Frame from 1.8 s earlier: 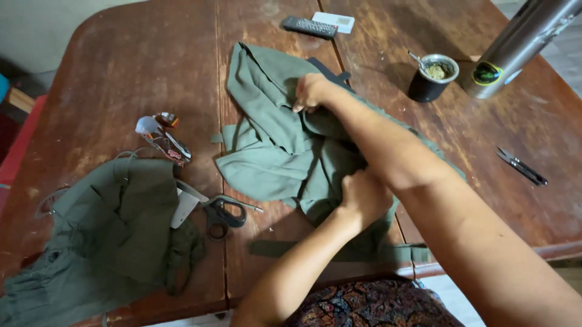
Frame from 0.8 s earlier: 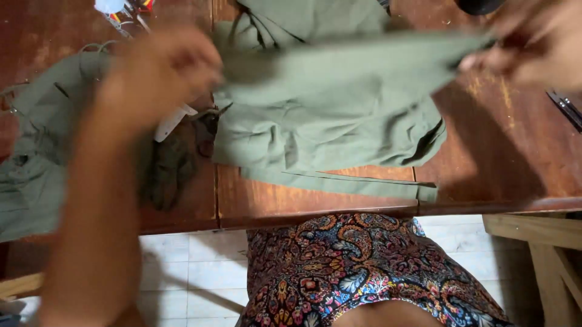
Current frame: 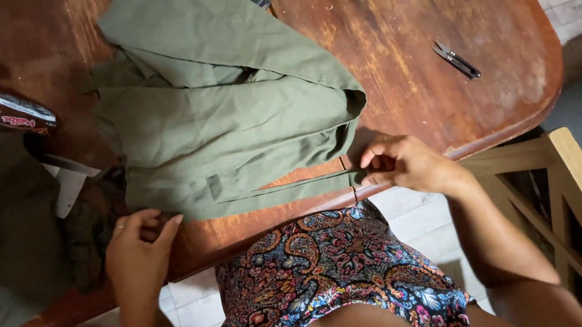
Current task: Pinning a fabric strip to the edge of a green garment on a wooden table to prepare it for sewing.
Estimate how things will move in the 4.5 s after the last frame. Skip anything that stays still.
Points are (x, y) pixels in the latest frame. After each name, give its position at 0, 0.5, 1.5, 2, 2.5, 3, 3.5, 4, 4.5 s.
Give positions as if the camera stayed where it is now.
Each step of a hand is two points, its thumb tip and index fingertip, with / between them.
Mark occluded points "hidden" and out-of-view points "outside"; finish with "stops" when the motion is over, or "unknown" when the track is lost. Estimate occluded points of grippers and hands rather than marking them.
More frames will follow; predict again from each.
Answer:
green garment: (232, 104) (232, 104) (232, 104) (228, 89) (231, 103) stops
green fabric strip: (273, 197) (268, 199) (253, 181) (243, 139) (260, 163) (263, 175) (270, 266) (294, 263) (281, 187)
left hand: (177, 218)/(161, 216) (170, 220)/(168, 220) (141, 206)/(121, 192) (107, 179)/(103, 190) (154, 199)/(148, 208) (164, 198)/(153, 172) (163, 202)/(135, 172) (275, 287)/(268, 282) (207, 249)/(214, 235)
right hand: (366, 184)/(361, 172) (364, 181)/(361, 178) (339, 152)/(336, 144) (347, 125)/(347, 118) (348, 140)/(346, 131) (363, 157)/(361, 150) outside (321, 259)/(315, 252) (348, 149)/(347, 147)

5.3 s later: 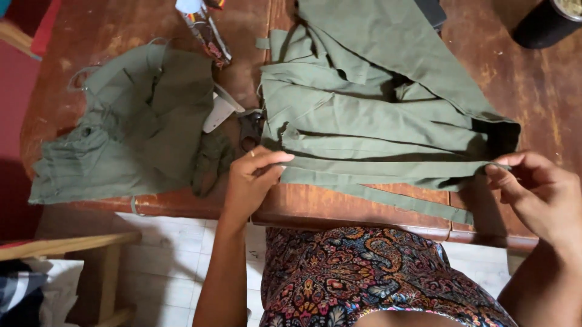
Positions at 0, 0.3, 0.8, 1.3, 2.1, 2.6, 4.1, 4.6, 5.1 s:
green garment: (377, 100) (377, 100) (377, 100) (377, 100) (377, 100) (377, 100) (363, 109) (354, 107) (355, 109)
green fabric strip: (387, 169) (387, 166) (386, 162) (387, 162) (390, 162) (393, 166) (338, 172) (336, 157) (337, 158)
left hand: (281, 167)/(291, 158) (288, 170)/(289, 157) (282, 154)/(278, 142) (283, 156)/(276, 158) (286, 148)/(278, 151) (286, 153)/(274, 154) (191, 170)/(176, 151) (241, 149)/(234, 138) (241, 149)/(235, 139)
right hand: (493, 168)/(495, 167) (496, 166)/(497, 168) (502, 165)/(505, 167) (507, 164)/(511, 165) (501, 181)/(502, 178) (507, 183)/(509, 179) (518, 186)/(518, 164) (443, 164)/(439, 160) (441, 166)/(441, 159)

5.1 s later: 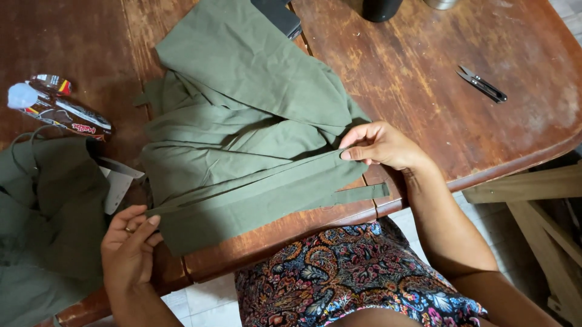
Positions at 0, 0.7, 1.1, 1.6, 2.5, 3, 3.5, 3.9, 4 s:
green fabric strip: (250, 187) (251, 188) (251, 188) (250, 188) (255, 188) (263, 188) stops
left hand: (153, 217)/(143, 208) (154, 217)/(143, 208) (154, 217)/(143, 208) (154, 218)/(143, 209) (158, 218)/(145, 208) (162, 224)/(152, 203) (169, 233)/(161, 232) (164, 232)/(158, 233) (163, 227)/(159, 230)
right hand: (343, 157)/(340, 151) (347, 161)/(339, 145) (347, 162)/(340, 148) (345, 156)/(345, 153) (346, 158)/(348, 150) (349, 159)/(353, 153) stops

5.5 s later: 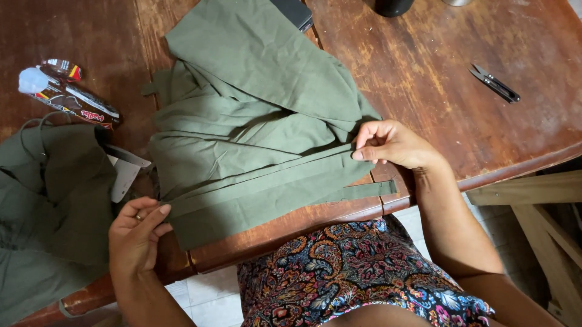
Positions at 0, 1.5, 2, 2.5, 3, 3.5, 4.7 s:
right hand: (355, 157)/(361, 152) (355, 154)/(357, 142) (357, 151)/(357, 140) (358, 150)/(360, 145) (360, 148)/(355, 148) stops

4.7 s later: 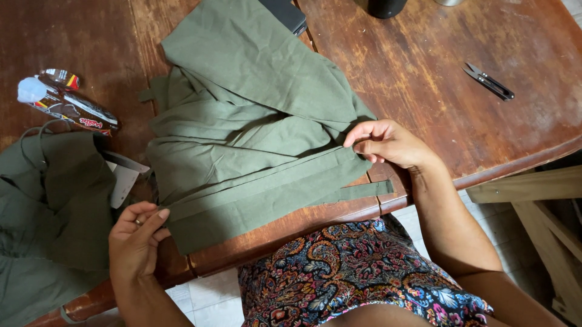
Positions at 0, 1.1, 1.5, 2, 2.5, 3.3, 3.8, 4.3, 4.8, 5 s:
green fabric strip: (260, 183) (260, 184) (260, 184) (260, 184) (260, 184) (261, 183) (261, 183) (260, 186) (251, 182) (250, 176)
left hand: (164, 211)/(153, 207) (164, 211)/(153, 207) (165, 211)/(153, 207) (164, 211)/(153, 207) (164, 212)/(153, 207) (165, 211)/(153, 207) (165, 211)/(154, 207) (165, 209)/(152, 211) (349, 154)/(345, 140) (348, 158)/(348, 148)
right hand: (356, 148)/(346, 147) (355, 147)/(346, 147) (355, 148)/(346, 147) (355, 148)/(346, 147) (355, 148)/(346, 147) (356, 148)/(345, 144) (356, 148)/(345, 144) (355, 149)/(344, 146) (355, 150)/(346, 141) (365, 146)/(360, 131)

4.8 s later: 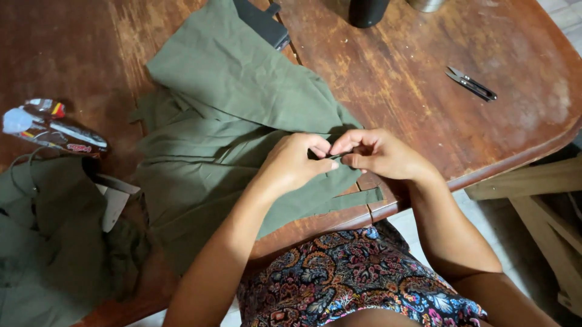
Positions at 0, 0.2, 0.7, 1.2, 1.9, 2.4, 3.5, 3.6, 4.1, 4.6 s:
left hand: (333, 165)/(330, 151) (333, 169)/(333, 158) (333, 173)/(335, 164) (334, 172)/(336, 166) (330, 171)/(333, 160) (332, 170)/(341, 160) (333, 167)/(340, 162) (334, 167)/(340, 163) (330, 172)/(338, 167) (331, 174)/(338, 170)
right hand: (340, 160)/(330, 152) (349, 156)/(343, 142) (340, 174)/(358, 164) (339, 177)/(358, 164) (337, 181)/(355, 164) (337, 177)/(357, 158) (340, 168)/(354, 156) (341, 167)/(355, 156) (342, 170)/(354, 160) (340, 174)/(353, 161)

